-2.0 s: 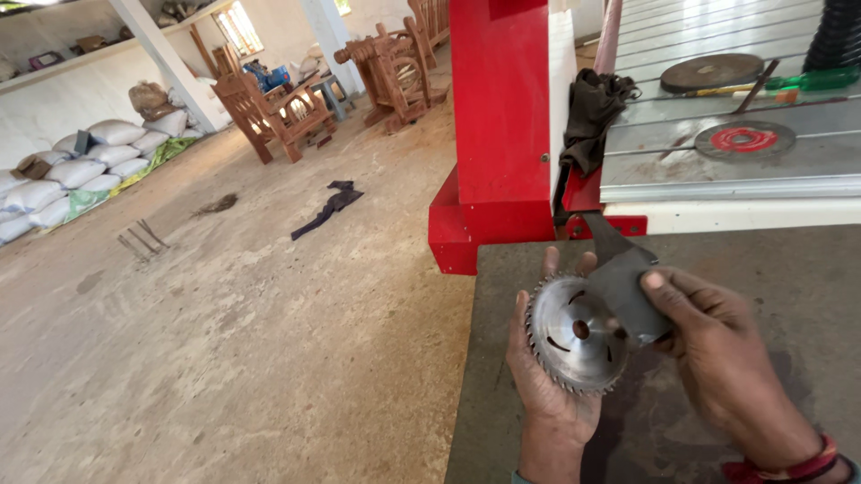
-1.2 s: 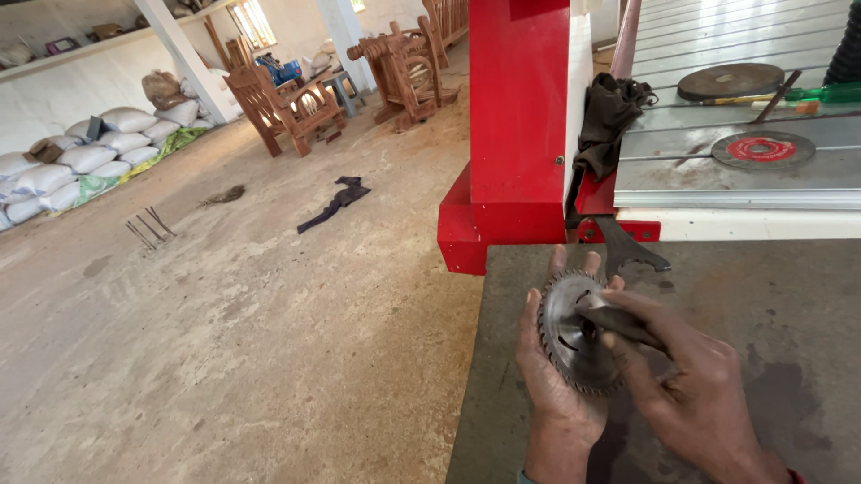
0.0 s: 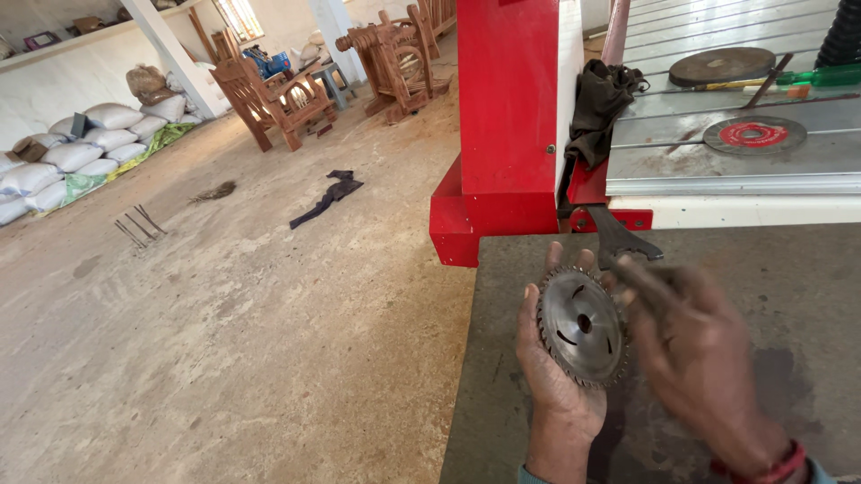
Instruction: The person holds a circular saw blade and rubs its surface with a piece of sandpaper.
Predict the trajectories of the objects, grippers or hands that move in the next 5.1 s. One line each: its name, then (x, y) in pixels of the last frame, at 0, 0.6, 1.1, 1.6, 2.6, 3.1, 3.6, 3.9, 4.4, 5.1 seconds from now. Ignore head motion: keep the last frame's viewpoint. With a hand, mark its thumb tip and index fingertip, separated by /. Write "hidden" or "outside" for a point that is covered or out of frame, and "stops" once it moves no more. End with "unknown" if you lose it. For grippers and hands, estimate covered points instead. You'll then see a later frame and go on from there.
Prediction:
silver circular saw blade: (581, 327) (567, 319) (569, 323) (569, 319) (564, 320) (571, 318) (559, 320) (558, 325) (563, 333) (564, 316)
dark gray sandpaper piece: (643, 282) (587, 311) (587, 321) (566, 346) (640, 308) (608, 300) (570, 291) (565, 272) (564, 283) (546, 320)
left hand: (526, 290)/(558, 251) (517, 290)/(555, 242) (515, 292)/(554, 246) (509, 293)/(546, 245) (502, 290)/(542, 245) (514, 288)/(551, 243) (513, 292)/(548, 244) (510, 294)/(551, 245) (518, 296)/(552, 247) (503, 293)/(540, 243)
right hand: (624, 302)/(618, 274) (606, 349)/(563, 299) (609, 360)/(568, 313) (601, 373)/(564, 329) (657, 305)/(637, 297) (615, 314)/(608, 289) (592, 344)/(570, 300) (593, 335)/(565, 292) (581, 340)/(564, 301) (568, 361)/(550, 325)

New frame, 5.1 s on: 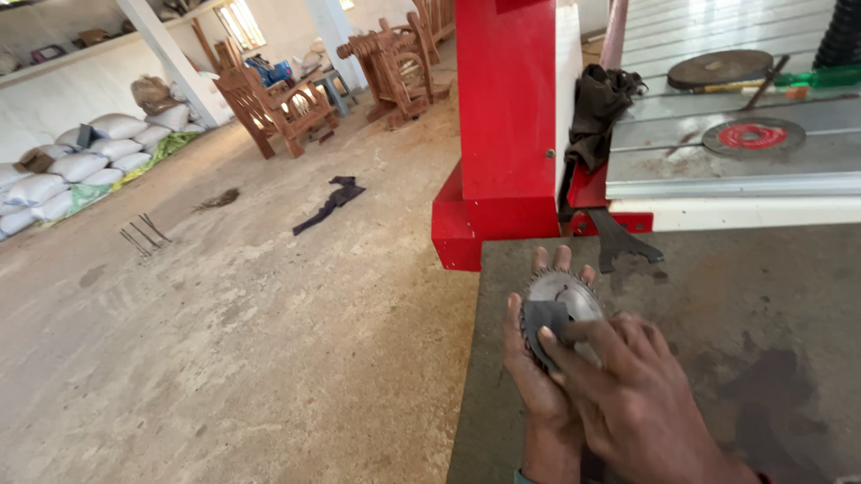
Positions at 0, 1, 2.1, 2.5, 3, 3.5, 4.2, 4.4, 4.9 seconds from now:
silver circular saw blade: (565, 323) (571, 324) (566, 320) (564, 305) (566, 322) (570, 334) (563, 335) (566, 331) (591, 332)
dark gray sandpaper piece: (548, 327) (614, 294) (538, 353) (541, 315) (525, 357) (534, 385) (705, 326) (688, 341) (668, 358)
left hand: (504, 299)/(542, 250) (512, 294)/(550, 251) (508, 301)/(544, 250) (519, 303)/(559, 248) (507, 299)/(546, 249) (507, 306)/(550, 257) (494, 307)/(535, 257) (498, 303)/(545, 252) (523, 301)/(571, 250)
right hand: (569, 368)/(551, 332) (627, 300)/(622, 291) (578, 378)/(555, 343) (573, 349)/(550, 321) (564, 379)/(545, 366) (571, 405)/(545, 378) (732, 338)/(719, 329) (713, 336)/(700, 329) (689, 345)/(683, 310)

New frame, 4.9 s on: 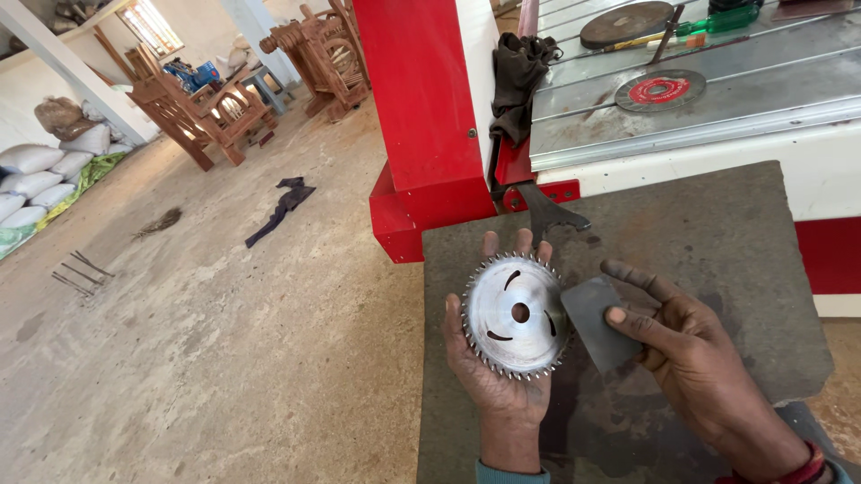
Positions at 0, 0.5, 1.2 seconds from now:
silver circular saw blade: (517, 316) (537, 311) (572, 300)
dark gray sandpaper piece: (601, 323) (632, 278) (618, 214)
left hand: (444, 299)/(490, 236) (473, 304)/(497, 242) (493, 284)/(542, 247)
right hand: (616, 307)/(611, 273) (656, 284)/(646, 266) (637, 217)/(635, 196)

